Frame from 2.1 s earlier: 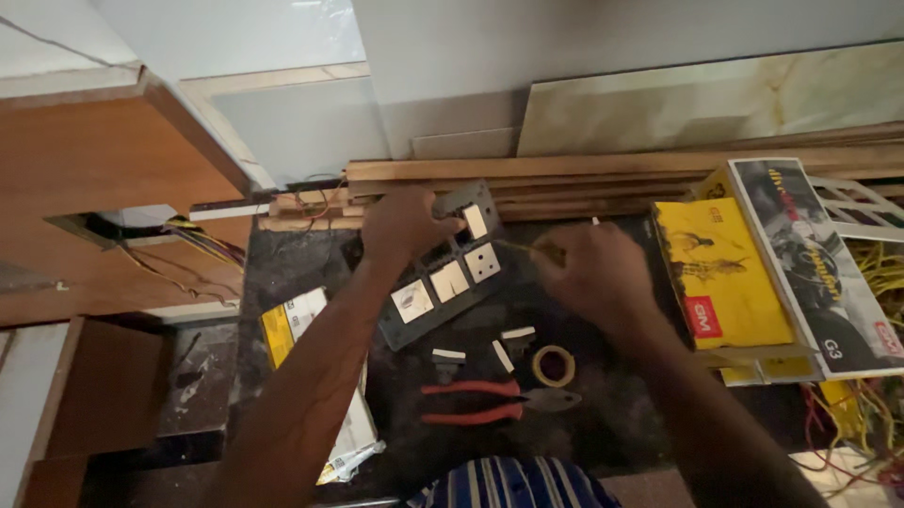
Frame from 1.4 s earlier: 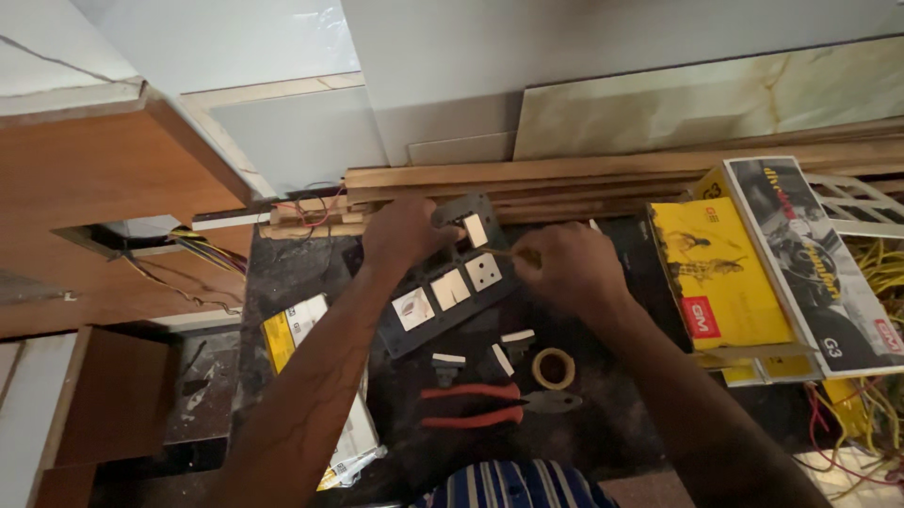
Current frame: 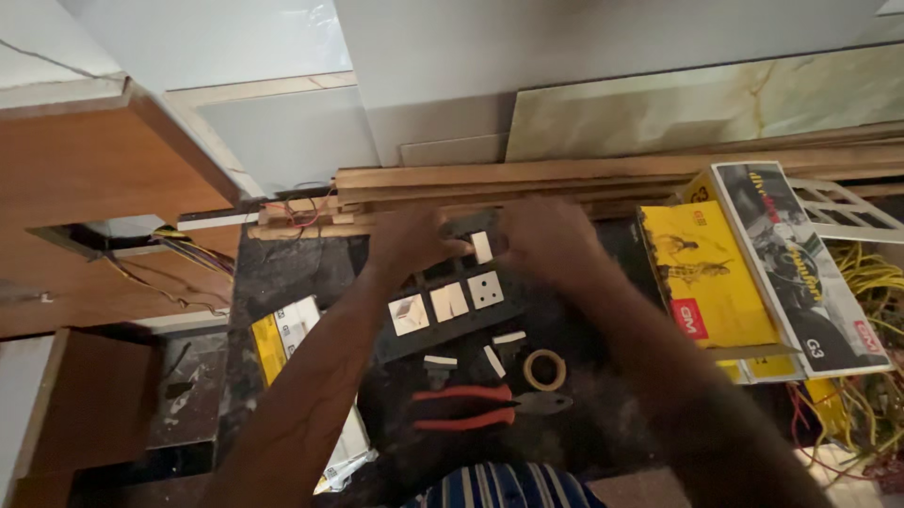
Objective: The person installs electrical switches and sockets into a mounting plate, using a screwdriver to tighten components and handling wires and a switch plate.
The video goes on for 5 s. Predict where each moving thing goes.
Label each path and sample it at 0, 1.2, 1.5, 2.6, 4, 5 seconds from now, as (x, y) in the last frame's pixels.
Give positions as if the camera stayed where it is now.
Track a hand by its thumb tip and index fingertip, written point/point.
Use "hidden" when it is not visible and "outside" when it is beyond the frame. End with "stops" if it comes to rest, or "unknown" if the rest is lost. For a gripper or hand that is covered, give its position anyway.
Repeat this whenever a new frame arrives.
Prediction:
dark grey mounting plate: (435, 282) (441, 269) (441, 266) (443, 276) (415, 263) (425, 271)
yellow screwdriver: hidden (514, 238) (534, 280) (523, 248) (388, 303) (392, 276)
narrow white switch: (482, 247) (506, 247) (503, 297) (474, 329) stops
square white fan regulator: (408, 315) (407, 301) (409, 300) (413, 312) (383, 294) (388, 300)
narrow white switch: (442, 303) (441, 291) (441, 289) (444, 299) (413, 285) (413, 296)
narrow white switch: (456, 299) (457, 286) (456, 283) (459, 292) (428, 283) (428, 294)
white three-pin socket: (486, 289) (485, 276) (486, 271) (489, 280) (455, 278) (457, 291)
left hand: (470, 253)/(442, 231) (468, 242)/(445, 213) (466, 240)/(450, 201) (395, 285)/(388, 284) (360, 255)/(373, 268) (374, 259)/(366, 283)
right hand: (504, 252)/(511, 242) (506, 268)/(522, 252) (527, 299)/(530, 287) (503, 279)/(508, 258) (404, 329)/(405, 323) (384, 306)/(391, 303)

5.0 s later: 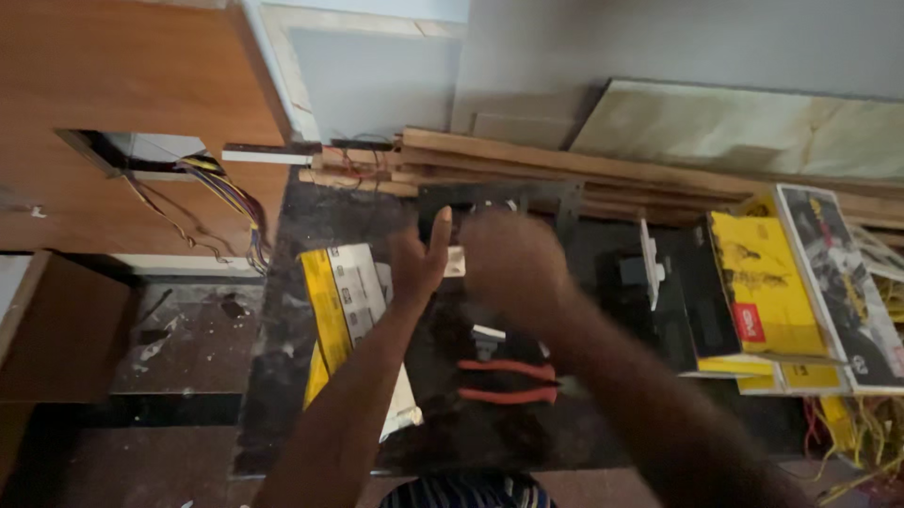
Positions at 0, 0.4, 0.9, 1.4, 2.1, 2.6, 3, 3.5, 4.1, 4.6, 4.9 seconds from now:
dark grey mounting plate: (497, 237) (498, 242) (498, 225) (503, 227) (496, 249) (517, 244) (514, 242) (519, 222) stops
yellow screwdriver: (488, 233) (488, 223) (519, 267) (476, 258) (460, 224) (482, 261) (510, 271) (523, 272) (517, 275) (497, 243) (496, 241)
square white fan regulator: (453, 261) (461, 262) (461, 254) (462, 254) (459, 269) (477, 262) (471, 265) (484, 241) stops
narrow white switch: (492, 259) (494, 263) (493, 249) (496, 252) (492, 270) (511, 264) (513, 253) (515, 240) stops
narrow white switch: (508, 259) (509, 263) (511, 247) (512, 251) (509, 272) (527, 264) (529, 253) (532, 240) stops
white three-pin socket: (540, 260) (542, 265) (541, 243) (544, 250) (536, 276) (556, 270) (557, 267) (561, 240) stops
left hand: (449, 217)/(432, 241) (453, 214)/(454, 228) (449, 209)/(447, 226) (451, 210)/(451, 226) (457, 225)/(452, 247) (479, 213)/(470, 238) (475, 213)/(455, 253) (476, 193)/(459, 230) (474, 192)/(459, 238) (476, 195)/(464, 230) (476, 195)/(459, 228)
right hand: (476, 263)/(480, 261) (495, 212)/(512, 207) (521, 279)/(524, 271) (481, 287)/(485, 277) (472, 227)/(497, 212) (491, 303)/(507, 260) (486, 244)/(484, 248) (530, 279)/(534, 274) (520, 278)/(518, 273) (513, 224)/(525, 236) (508, 220)/(516, 231)

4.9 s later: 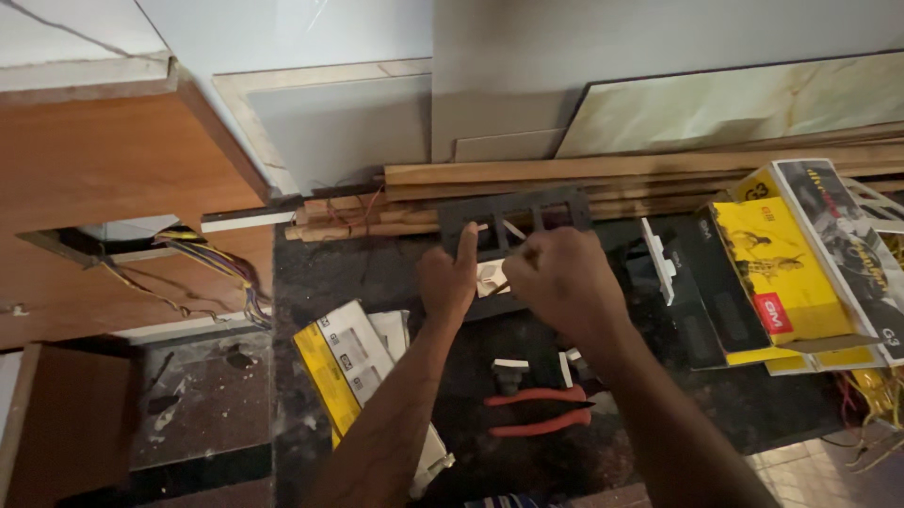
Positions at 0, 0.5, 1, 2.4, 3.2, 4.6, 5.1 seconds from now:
dark grey mounting plate: (517, 248) (522, 248) (522, 249) (520, 245) (516, 235) (508, 217) (513, 223)
yellow screwdriver: (508, 282) (511, 299) (528, 334) hidden (504, 273) (564, 264) (547, 265)
square white fan regulator: (490, 278) (492, 274) (495, 274) (492, 271) (518, 282) (543, 318) (543, 318)
narrow white switch: (521, 267) (521, 267) (521, 268) hidden (520, 256) (507, 245) (506, 250)
narrow white switch: (537, 264) (537, 265) (537, 266) hidden (535, 254) (525, 242) (522, 248)
white three-pin socket: (565, 259) (564, 261) (566, 262) hidden (566, 251) (555, 238) (551, 247)
left hand: (474, 228)/(462, 262) (474, 226)/(461, 264) (473, 223)/(460, 251) (474, 223)/(455, 256) (468, 228)/(469, 243) (459, 198)/(465, 211) (467, 202)/(466, 213)
right hand: (517, 260)/(526, 267) (523, 308)/(521, 310) (545, 363)/(540, 339) (520, 284)/(536, 292) (481, 305)/(527, 266) (565, 275)/(570, 261) (560, 305)/(556, 284)

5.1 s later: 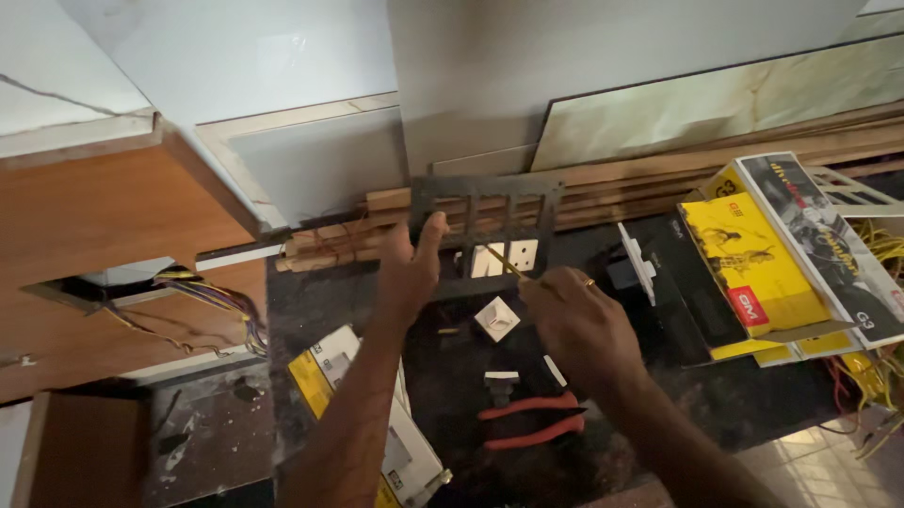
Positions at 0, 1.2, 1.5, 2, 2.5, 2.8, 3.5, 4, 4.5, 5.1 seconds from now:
dark grey mounting plate: (484, 236) (472, 197) (449, 184) (480, 219) (508, 230) (507, 229) (535, 267) (493, 213) (508, 226) (518, 243)
yellow screwdriver: (516, 272) (543, 301) (499, 312) (582, 264) (563, 284) (550, 279) (581, 235) (565, 268) (543, 258) (552, 233)
square white fan regulator: (496, 319) (496, 319) (488, 305) (493, 289) (502, 263) stops
narrow white switch: (480, 261) (481, 226) (459, 210) (486, 246) (507, 259) (505, 258) (525, 290) (497, 240) (507, 253) (517, 271)
narrow white switch: (496, 258) (496, 219) (474, 203) (503, 241) (524, 256) (521, 255) (541, 292) (513, 235) (523, 250) (535, 270)
white three-pin socket: (523, 255) (526, 204) (503, 179) (534, 227) (554, 249) (552, 249) (567, 295) (548, 227) (553, 243) (560, 276)
left hand: (438, 219)/(440, 230) (408, 200)/(420, 205) (381, 199)/(399, 208) (421, 212)/(436, 234) (457, 218)/(464, 234) (456, 218)/(463, 233) (501, 261)/(491, 243) (434, 202)/(442, 223) (459, 210)/(464, 228) (468, 232)/(477, 250)
right hand: (532, 309)/(526, 290) (521, 342)/(554, 318) (465, 329)/(505, 310) (593, 297)/(587, 285) (564, 290)/(572, 279) (552, 290)/(562, 282) (582, 256)/(590, 259) (564, 274)/(568, 265) (548, 273)/(554, 272) (562, 250)/(575, 255)

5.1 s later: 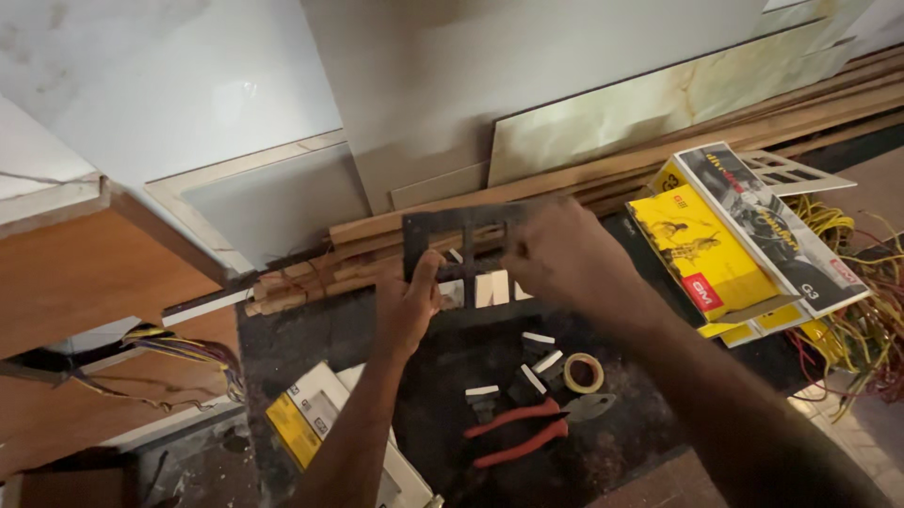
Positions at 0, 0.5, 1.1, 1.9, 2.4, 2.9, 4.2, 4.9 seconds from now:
dark grey mounting plate: (480, 262) (466, 253) (467, 243) (464, 248) (449, 236) (490, 247) (466, 248) (486, 272)
yellow screwdriver: (508, 250) (522, 235) (519, 297) (507, 287) (516, 291) (492, 279) (531, 283) (564, 244)
narrow white switch: (483, 289) (470, 281) (474, 267) (472, 272) (458, 257) (498, 277) (480, 351) (480, 351)
narrow white switch: (500, 286) (485, 276) (487, 261) (487, 267) (472, 249) (510, 267) (484, 270) (500, 299)
white three-pin socket: (524, 289) (513, 269) (516, 248) (513, 255) (499, 232) (534, 258) (513, 260) (527, 299)
left hand: (430, 258)/(443, 274) (416, 247)/(425, 261) (407, 238)/(422, 257) (409, 244)/(425, 259) (387, 240)/(406, 255) (447, 252)/(455, 264) (413, 243)/(424, 257) (455, 260)/(454, 257)
right hand: (519, 264)/(533, 268) (508, 246)/(524, 231) (517, 303)/(526, 296) (508, 292)/(523, 292) (537, 314)/(544, 295) (488, 292)/(514, 279) (534, 291)/(538, 277) (548, 270)/(554, 251)

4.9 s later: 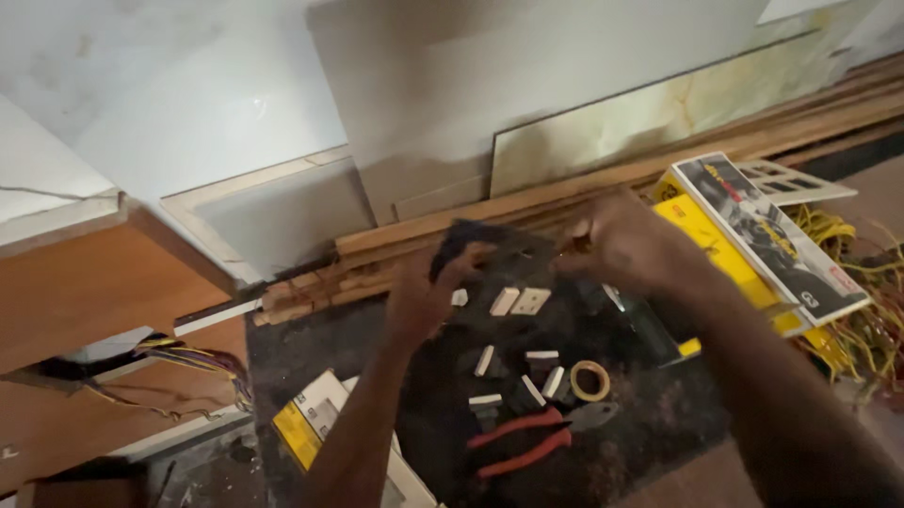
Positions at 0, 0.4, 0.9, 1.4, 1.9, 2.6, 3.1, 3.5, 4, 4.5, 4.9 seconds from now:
dark grey mounting plate: (490, 274) (461, 241) (458, 239) (462, 239) (469, 237) (454, 231) (455, 236) (460, 242) (473, 254) stops
yellow screwdriver: (568, 246) (540, 287) (532, 291) (523, 285) (532, 283) (550, 266) (545, 268) (544, 274) (531, 281) (550, 272) (566, 254)
narrow white switch: (504, 301) (482, 258) (481, 258) (488, 259) (461, 278) hidden hidden hidden hidden hidden hidden
white three-pin socket: (531, 301) (510, 248) (509, 246) (514, 248) (521, 239) (507, 243) (506, 251) (508, 257) (506, 274) (504, 281) (502, 281)
left hand: (460, 262)/(459, 258) (407, 232)/(419, 252) (402, 236)/(415, 252) (409, 234)/(421, 253) (409, 243)/(423, 259) (399, 229)/(413, 247) (403, 232)/(414, 249) (413, 236)/(422, 251) (447, 242)/(422, 272) (453, 238)/(440, 234) (449, 238)/(429, 258)
right hand: (551, 271)/(557, 253) (544, 296)/(546, 282) (531, 301)/(535, 288) (532, 298)/(535, 289) (546, 302)/(552, 286) (560, 285)/(567, 267) (545, 275)/(553, 266) (545, 284)/(549, 274) (539, 298)/(548, 302) (547, 277)/(564, 278) (551, 267)/(559, 253)

